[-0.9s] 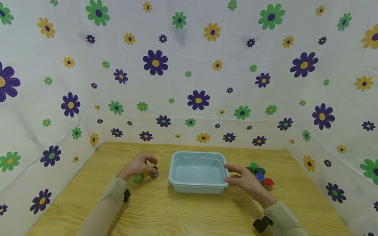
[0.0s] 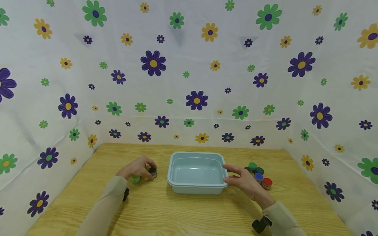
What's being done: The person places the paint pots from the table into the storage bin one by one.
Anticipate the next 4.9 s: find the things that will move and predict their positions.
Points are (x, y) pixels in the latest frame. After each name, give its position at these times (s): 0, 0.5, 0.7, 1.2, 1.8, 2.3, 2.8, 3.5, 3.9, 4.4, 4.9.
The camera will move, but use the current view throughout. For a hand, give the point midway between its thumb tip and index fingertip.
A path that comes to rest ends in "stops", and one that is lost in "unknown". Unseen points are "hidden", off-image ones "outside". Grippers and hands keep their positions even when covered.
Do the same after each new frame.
black-lidded paint pot: (153, 172) (152, 168) (154, 164) (161, 156) (177, 155) (188, 157) (196, 160) (203, 163) (203, 169) (204, 174) (206, 171)
left hand: (158, 171) (158, 167) (159, 164) (167, 157) (182, 156) (191, 157) (199, 160) (205, 163) (205, 169) (206, 173) (208, 170)

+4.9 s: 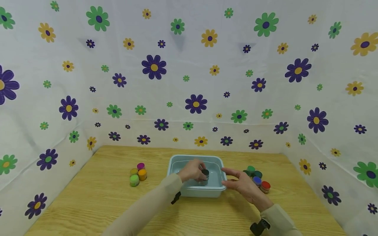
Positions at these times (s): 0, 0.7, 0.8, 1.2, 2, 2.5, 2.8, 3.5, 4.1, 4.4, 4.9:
black-lidded paint pot: (205, 174) (211, 168) (211, 167) (212, 166) (210, 171) (209, 172) stops
left hand: (207, 173) (212, 167) (212, 166) (214, 165) (211, 169) (209, 171) (210, 170) (211, 170) (210, 169) (205, 163) (201, 150)

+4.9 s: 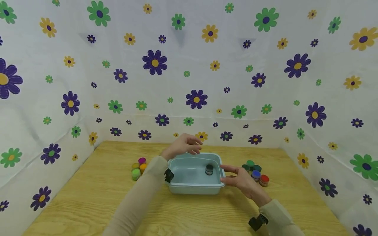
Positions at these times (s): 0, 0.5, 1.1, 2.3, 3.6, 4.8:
lime green paint pot: (136, 174) (136, 174) (136, 174) (137, 174) (140, 171) (175, 160)
left hand: (202, 145) (182, 148) (163, 154) (141, 170) (144, 169) (178, 159)

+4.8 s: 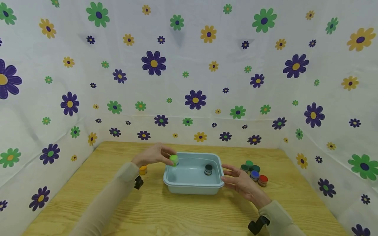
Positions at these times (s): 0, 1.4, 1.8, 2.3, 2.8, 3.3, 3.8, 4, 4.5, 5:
lime green paint pot: (174, 160) (207, 172) (207, 175) stops
left hand: (177, 159) (209, 171) (209, 174) (207, 175) (208, 175) (207, 173) (204, 165) (202, 162) (183, 156) (166, 154)

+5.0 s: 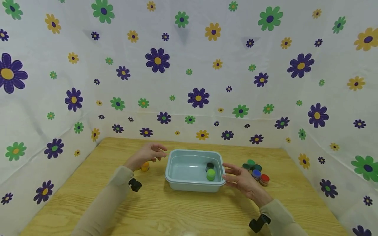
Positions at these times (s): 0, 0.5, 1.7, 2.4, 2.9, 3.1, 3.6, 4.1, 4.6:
orange paint pot: (145, 167) (145, 167) (145, 166) (146, 160) (154, 154) (159, 153) (171, 150) (181, 152) (192, 159)
left hand: (168, 152) (157, 153) (150, 164) (152, 157) (159, 153) (164, 152) (176, 147) (185, 151) (195, 158)

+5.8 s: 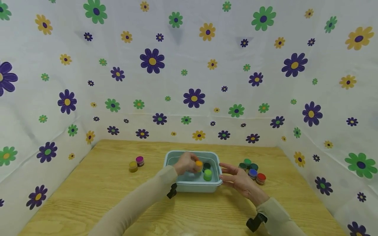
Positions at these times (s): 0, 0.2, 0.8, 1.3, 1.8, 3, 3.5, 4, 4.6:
left hand: (201, 165) (199, 166) (201, 166) (200, 166) (201, 165) (193, 156) (179, 152) (163, 154) (147, 158)

